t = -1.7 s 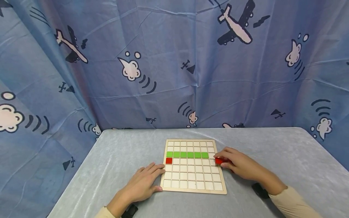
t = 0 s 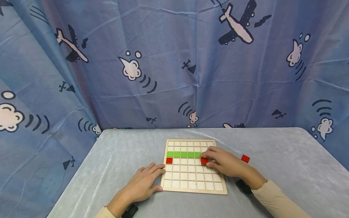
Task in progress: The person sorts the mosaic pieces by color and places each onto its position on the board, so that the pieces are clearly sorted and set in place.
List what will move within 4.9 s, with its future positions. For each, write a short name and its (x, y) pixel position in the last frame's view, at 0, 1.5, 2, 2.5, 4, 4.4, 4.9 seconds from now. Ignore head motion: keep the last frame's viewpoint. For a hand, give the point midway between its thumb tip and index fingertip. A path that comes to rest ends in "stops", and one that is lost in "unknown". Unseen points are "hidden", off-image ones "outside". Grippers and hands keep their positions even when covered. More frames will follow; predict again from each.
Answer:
red square tile: (204, 161) (191, 158) (185, 159) (183, 159) (177, 160) stops
right hand: (208, 161) (195, 159) (189, 159) (187, 159) (181, 159) stops

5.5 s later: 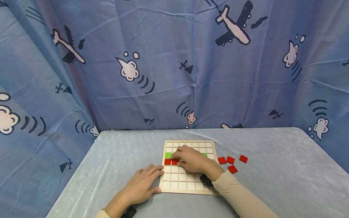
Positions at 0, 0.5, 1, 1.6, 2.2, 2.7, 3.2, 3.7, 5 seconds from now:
right hand: (180, 161) (180, 161) (185, 159) (210, 157) (236, 158) (245, 160) (246, 160) (247, 160) (245, 157)

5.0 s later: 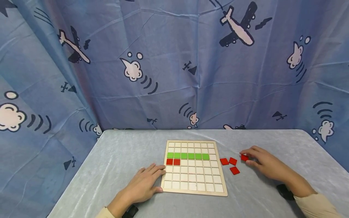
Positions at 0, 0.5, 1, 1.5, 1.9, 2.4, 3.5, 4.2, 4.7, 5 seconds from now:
red square tile: (244, 158) (239, 158) (230, 158) (224, 158) (219, 159) (214, 158) (200, 158) (187, 158) (185, 160) (184, 162)
right hand: (247, 159) (242, 158) (234, 158) (227, 158) (223, 158) (218, 158) (204, 158) (191, 159) (188, 161) (188, 162)

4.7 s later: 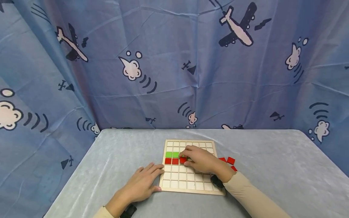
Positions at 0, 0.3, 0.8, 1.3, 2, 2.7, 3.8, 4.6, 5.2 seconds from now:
right hand: (187, 161) (186, 162) (187, 162) (188, 161) (188, 161) (197, 161) (234, 161) (237, 160) (237, 160)

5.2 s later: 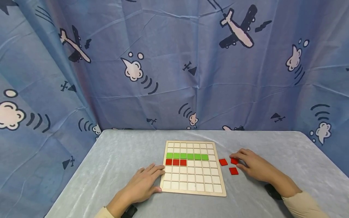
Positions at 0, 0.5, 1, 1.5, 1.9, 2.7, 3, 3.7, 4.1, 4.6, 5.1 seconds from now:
red square tile: (234, 161) (234, 160) (232, 158) (228, 158) (218, 158) (202, 160) (199, 159) (190, 160) stops
right hand: (238, 161) (238, 161) (236, 159) (231, 158) (221, 158) (206, 159) (202, 159) (194, 160) stops

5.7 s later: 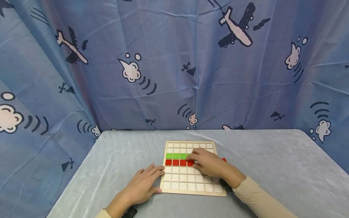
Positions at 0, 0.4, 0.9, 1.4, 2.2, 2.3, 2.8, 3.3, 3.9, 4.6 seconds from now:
right hand: (195, 163) (199, 162) (216, 162) (233, 168) (236, 171) (236, 171) (237, 171) (237, 171) (237, 170) (231, 167)

